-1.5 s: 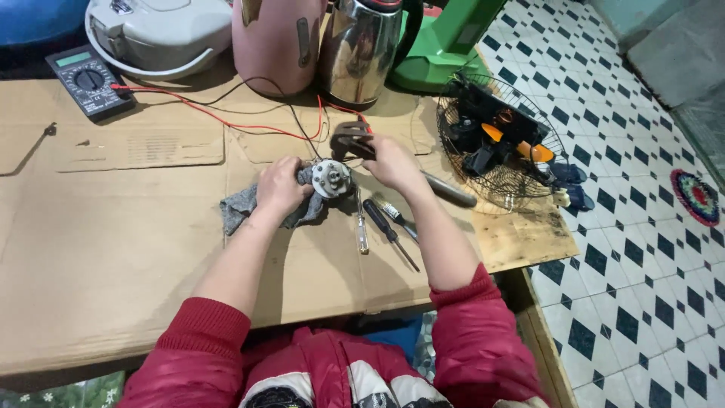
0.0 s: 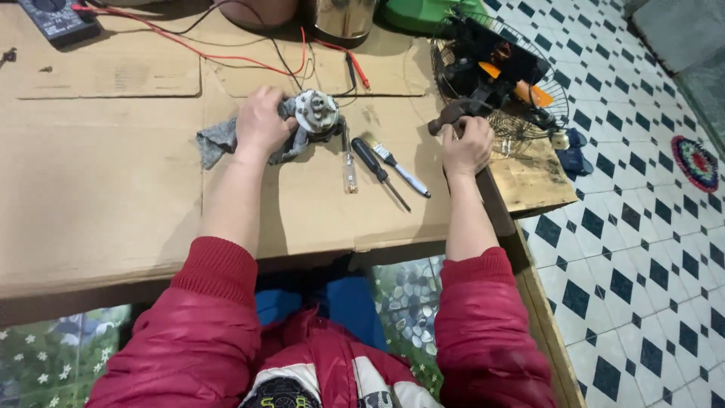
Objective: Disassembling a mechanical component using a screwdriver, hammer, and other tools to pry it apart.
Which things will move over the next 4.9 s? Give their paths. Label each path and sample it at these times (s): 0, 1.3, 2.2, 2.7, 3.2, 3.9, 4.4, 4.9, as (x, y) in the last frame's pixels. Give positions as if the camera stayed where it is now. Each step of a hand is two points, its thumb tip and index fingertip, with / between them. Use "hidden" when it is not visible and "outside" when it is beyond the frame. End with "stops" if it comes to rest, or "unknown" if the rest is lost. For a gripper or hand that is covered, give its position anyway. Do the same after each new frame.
black-handled screwdriver: (381, 175) (381, 175) (381, 175) (371, 165) (394, 130) (341, 124) (355, 116) (353, 123)
gray cloth rag: (236, 139) (222, 132) (234, 140) (233, 136) (233, 139) (245, 142) (274, 116) (270, 123)
left hand: (295, 122)/(287, 103) (284, 117)/(274, 92) (291, 119)/(282, 96) (295, 122)/(292, 96) (295, 126)/(290, 98) (289, 125)/(286, 108) (273, 96)/(277, 84) (289, 121)/(292, 91)
right hand: (445, 129)/(457, 125) (442, 137)/(447, 134) (425, 131)/(425, 128) (363, 171)/(364, 142) (376, 121)/(372, 109) (336, 132)/(334, 117) (343, 130)/(349, 118) (343, 136)/(347, 119)

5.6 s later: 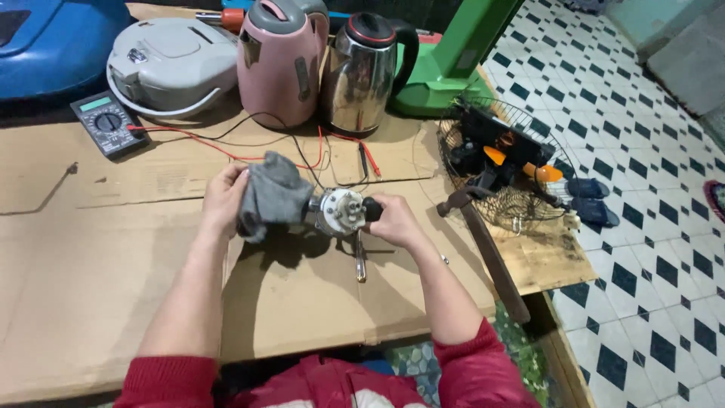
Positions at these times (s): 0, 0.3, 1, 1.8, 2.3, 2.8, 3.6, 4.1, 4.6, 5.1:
black-handled screwdriver: (369, 218) (365, 216) (357, 213) (394, 206) (340, 188) (349, 193) (331, 185) (329, 187) (309, 181) (334, 196)
gray cloth rag: (274, 196) (286, 206) (309, 228) (309, 232) (309, 237) stops
small metal motor with white cap: (341, 212) (336, 210) (335, 212) (332, 216) stops
left hand: (252, 172)/(259, 168) (270, 181)/(278, 177) (317, 225)/(318, 196) (309, 223)/(317, 200) stops
right hand: (361, 224)/(365, 212) (356, 227)/(361, 212) (357, 221)/(350, 206) (371, 203)/(374, 191) (341, 188)/(350, 196) (349, 198)/(359, 203) (355, 175)/(331, 182) (315, 196)/(317, 192) (299, 184)/(301, 163) (317, 202)/(326, 196)

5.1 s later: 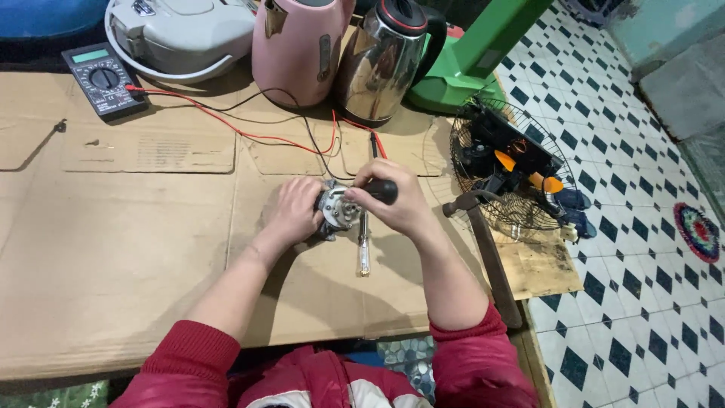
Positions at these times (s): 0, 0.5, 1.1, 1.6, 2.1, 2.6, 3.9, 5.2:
black-handled screwdriver: (365, 192) (358, 209) (358, 201) (351, 209) (393, 194) (385, 199) (402, 214) (379, 231)
right hand: (344, 195)/(354, 189) (351, 219)/(349, 207) (338, 198)/(354, 193) (335, 215)/(334, 190) (382, 206)/(386, 188) (381, 207)/(378, 195) (402, 224)/(404, 207) (368, 233)/(376, 221)

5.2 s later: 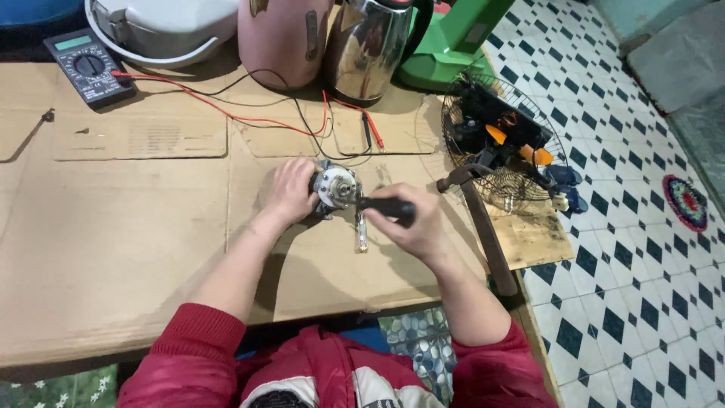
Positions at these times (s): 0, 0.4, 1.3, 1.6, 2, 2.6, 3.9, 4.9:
black-handled screwdriver: (377, 205) (367, 195) (390, 211) (384, 212) (373, 213) (408, 203) (371, 166) (363, 155)
right hand: (366, 208)/(373, 195) (357, 200)/(361, 189) (384, 213)/(389, 204) (379, 215)/(384, 205) (358, 213)/(365, 209) (412, 189)/(417, 190) (359, 150)/(366, 162) (352, 153)/(361, 164)

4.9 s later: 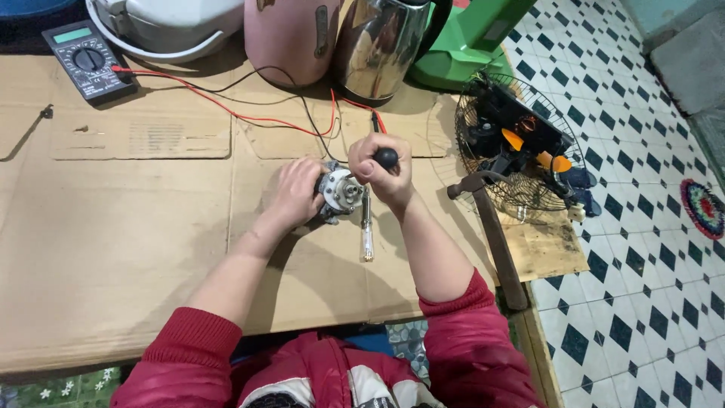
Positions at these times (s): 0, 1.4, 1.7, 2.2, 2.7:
black-handled screwdriver: (369, 167) (403, 198) (396, 198) (402, 199) (395, 224)
right hand: (358, 165)/(368, 175) (435, 176)/(422, 178) (416, 178)/(402, 188) (406, 177)/(402, 194) (418, 211)/(417, 208)

